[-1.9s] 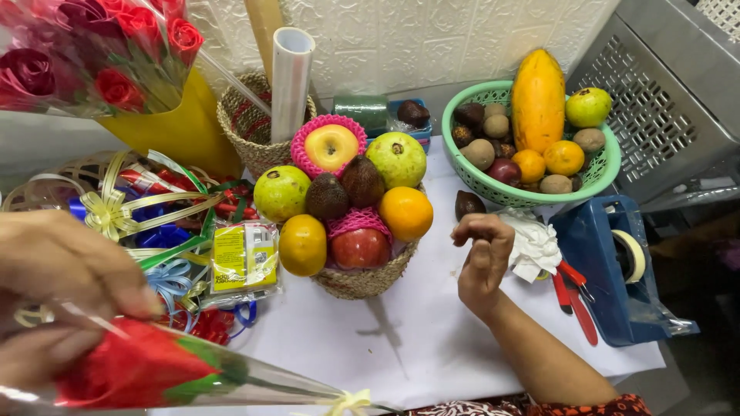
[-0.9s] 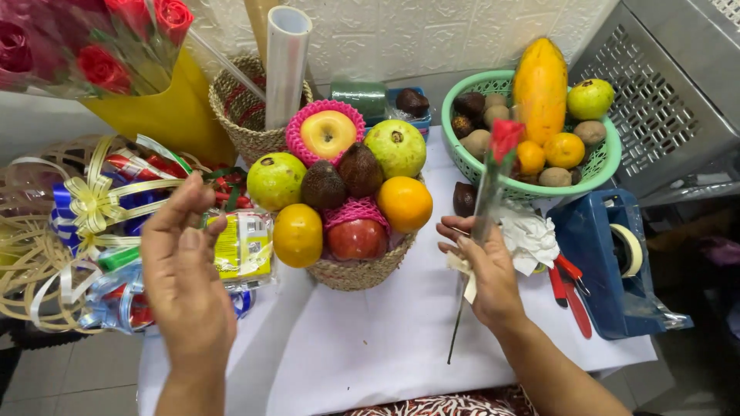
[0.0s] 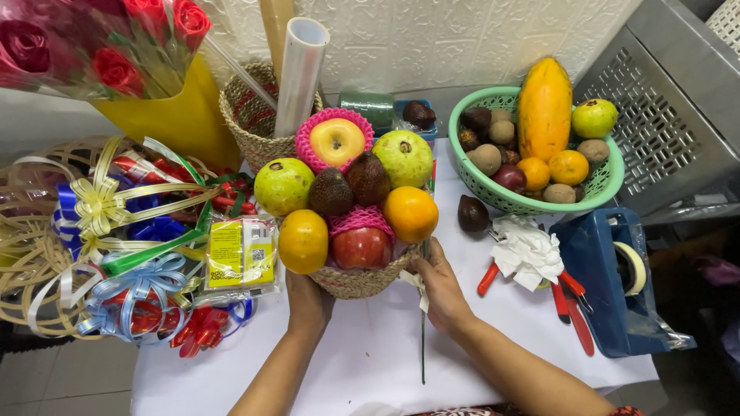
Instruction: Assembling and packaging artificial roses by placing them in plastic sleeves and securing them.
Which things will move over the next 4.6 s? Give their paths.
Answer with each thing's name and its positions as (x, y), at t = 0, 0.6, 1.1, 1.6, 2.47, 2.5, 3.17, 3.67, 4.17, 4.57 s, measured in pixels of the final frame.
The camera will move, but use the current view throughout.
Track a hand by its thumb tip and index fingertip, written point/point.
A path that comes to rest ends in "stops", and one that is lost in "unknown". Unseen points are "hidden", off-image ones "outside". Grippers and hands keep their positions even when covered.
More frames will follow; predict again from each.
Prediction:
red artificial rose in clear sleeve: (428, 245) (434, 226) (434, 231) (431, 231) (425, 222) (426, 222) (430, 228) (433, 231) (419, 242) (407, 246)
red artificial rose in clear sleeve: hidden hidden hidden hidden hidden hidden hidden (82, 267) (271, 309) (271, 304)
left hand: (268, 250)/(287, 214) (259, 254)/(275, 215) (198, 171)/(200, 155) (210, 58)/(177, 46) outside outside unknown
right hand: (407, 263)/(404, 235) (421, 244)/(419, 221) (418, 246)/(418, 228) (419, 246)/(417, 230) (415, 245)/(414, 228) (414, 245)/(413, 228) (413, 244)/(413, 224) (414, 247)/(413, 226) (407, 254)/(407, 231) (397, 255)/(397, 235)

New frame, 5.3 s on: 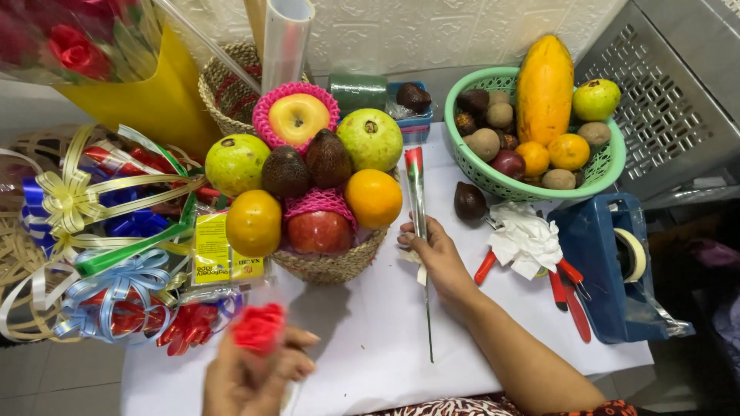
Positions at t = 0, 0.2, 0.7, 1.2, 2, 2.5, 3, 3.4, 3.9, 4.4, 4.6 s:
red artificial rose in clear sleeve: (264, 358) (378, 353) (415, 282) (402, 285) (404, 287) (409, 288) (416, 290) (410, 297) (405, 291) (421, 260) (423, 251)
left hand: (301, 362)/(288, 318) (403, 356)/(401, 310) (431, 251)/(441, 232) (412, 255)/(430, 239) (422, 264)/(431, 274) (431, 273)/(440, 279) (431, 280)/(438, 287) (422, 275)/(438, 288) (413, 276)/(431, 264) (415, 280)/(426, 284) (413, 276)/(423, 286)
right hand: (408, 233)/(407, 220) (416, 234)/(423, 212) (463, 212)/(449, 201) (458, 212)/(439, 205) (458, 244)/(443, 236) (457, 237)/(452, 238) (468, 230)/(464, 234) (468, 241)/(452, 238) (462, 239)/(452, 233) (474, 188)/(470, 191) (472, 174)/(470, 179)

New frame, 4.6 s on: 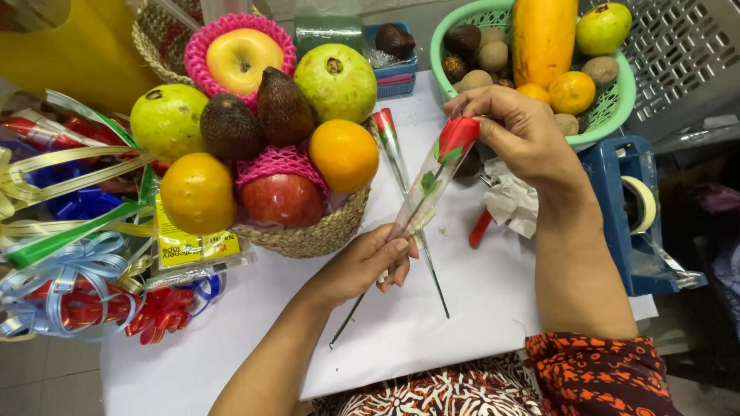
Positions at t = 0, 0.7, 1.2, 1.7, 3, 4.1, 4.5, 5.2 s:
red artificial rose in clear sleeve: (413, 214) (418, 225) (410, 229) (414, 215) (439, 205) (455, 162) (452, 171) (455, 169)
left hand: (404, 241)/(415, 252) (418, 257)/(428, 241) (411, 247)/(420, 257) (410, 245)/(419, 246) (414, 253)/(426, 260) (392, 226)/(410, 246) (405, 239)/(414, 254) (411, 243)/(421, 255)
right hand: (465, 119)/(463, 126) (460, 131)/(456, 140) (447, 131)/(443, 140) (460, 116)/(456, 126) (510, 119)/(488, 107) (528, 63)/(535, 59) (517, 68)/(523, 67) (522, 61)/(520, 58)

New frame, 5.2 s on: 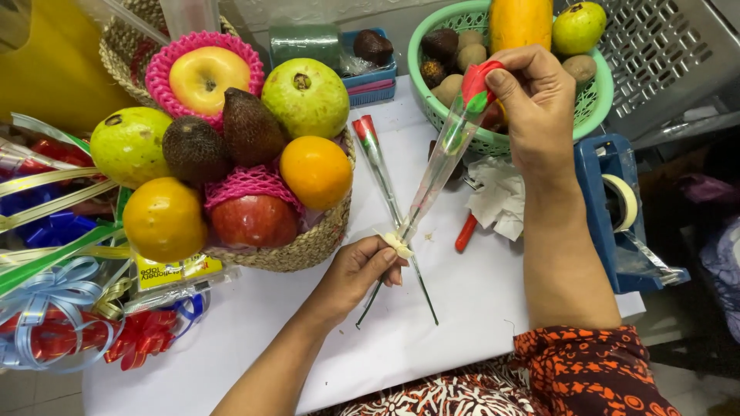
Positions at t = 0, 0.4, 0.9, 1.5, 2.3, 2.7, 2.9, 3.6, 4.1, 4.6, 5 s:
red artificial rose in clear sleeve: (434, 176) (407, 171) (388, 182) (411, 190) (410, 186) (410, 186) (412, 187) (416, 184) (422, 198) (406, 216) (397, 222)
left hand: (394, 252)/(405, 263) (387, 244)/(399, 249) (387, 236)/(395, 247) (397, 246)/(407, 256) (407, 262)/(412, 260) (401, 257)/(413, 261) (405, 259)/(419, 262) (412, 264)/(416, 262) (415, 266)/(420, 269) (400, 244)/(406, 240) (401, 247)/(402, 245)
right hand: (494, 65)/(492, 63) (499, 80)/(500, 73) (418, 203)/(411, 211) (406, 211)/(399, 203) (402, 220)/(408, 220) (412, 204)/(401, 206) (414, 206)/(406, 207) (422, 199)/(405, 189) (414, 209)/(416, 210) (400, 223)/(405, 219) (393, 229)/(394, 225)

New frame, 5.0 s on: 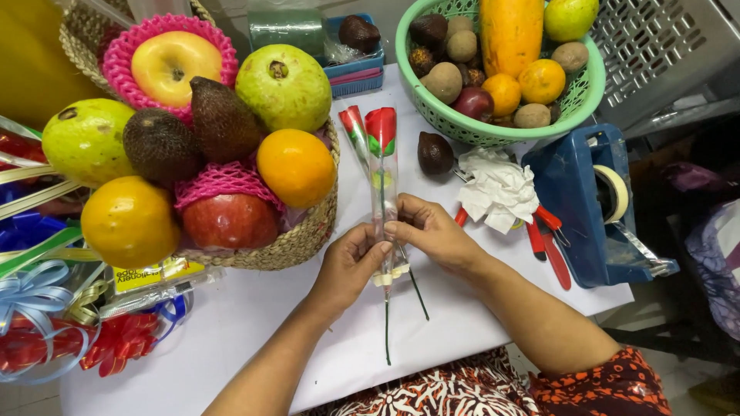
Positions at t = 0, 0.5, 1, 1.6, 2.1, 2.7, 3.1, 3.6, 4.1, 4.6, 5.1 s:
red artificial rose in clear sleeve: (385, 217) (385, 219) (381, 216) (381, 221) (376, 222) (376, 224) (385, 231) (389, 233) (389, 235) (391, 230) (391, 247)
crumpled white tissue: (496, 188) (496, 188) (496, 188) (496, 188) (496, 188) (478, 183) (489, 189) stops
left hand: (390, 243)/(391, 240) (385, 237)/(390, 245) (381, 230)/(387, 237) (381, 229)/(384, 232) (371, 231)/(372, 233) (372, 232)/(376, 235) (387, 244)/(392, 245) (385, 243)/(389, 249) (388, 247)/(390, 255) (384, 246)/(389, 251) (383, 242)/(388, 247)
right hand: (381, 225)/(382, 221) (379, 229)/(383, 225) (380, 222)/(377, 221) (382, 225)/(378, 219) (454, 179)/(459, 165) (478, 200)/(482, 164) (382, 236)/(384, 229) (381, 231)/(389, 226) (387, 236)/(395, 232) (391, 233)/(402, 228) (379, 230)/(397, 232)

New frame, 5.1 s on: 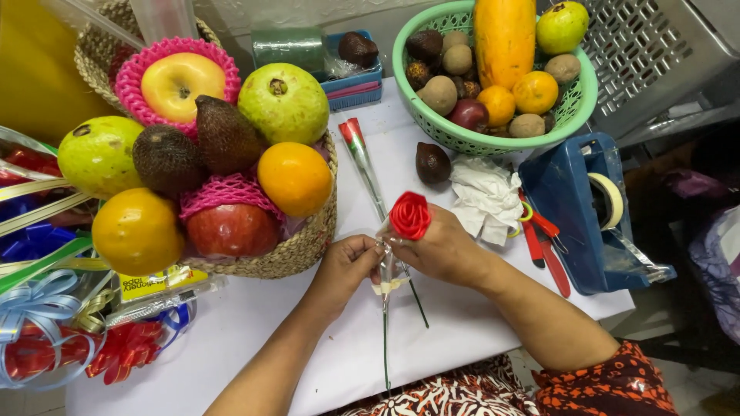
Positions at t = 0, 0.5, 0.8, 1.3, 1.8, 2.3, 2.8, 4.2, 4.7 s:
red artificial rose in clear sleeve: (391, 254) (389, 257) (391, 243) (392, 238) (380, 225) stops
crumpled white tissue: (486, 199) (486, 199) (486, 199) (486, 199) (477, 199) (497, 178) (425, 223) (488, 186) (488, 186)
yellow-handled scissors: (521, 214) (521, 214) (521, 214) (521, 214) (521, 214) (521, 214) (521, 214) (477, 210) (467, 228)
red-handled pliers: (459, 232) (459, 232) (459, 232) (459, 232) (459, 232) (459, 232) (459, 232) (465, 227) (479, 226)
left hand: (383, 250)/(388, 254) (380, 249)/(387, 248) (388, 255)/(393, 248) (390, 258)/(393, 250) (375, 245)/(380, 240) stops
right hand: (378, 238)/(396, 239) (385, 252)/(391, 240) (384, 226)/(389, 230) (390, 221)/(392, 231) (471, 196)/(485, 180) (513, 192)/(521, 170) (445, 251)/(439, 229) (462, 238)/(470, 222) (511, 231)/(518, 231)

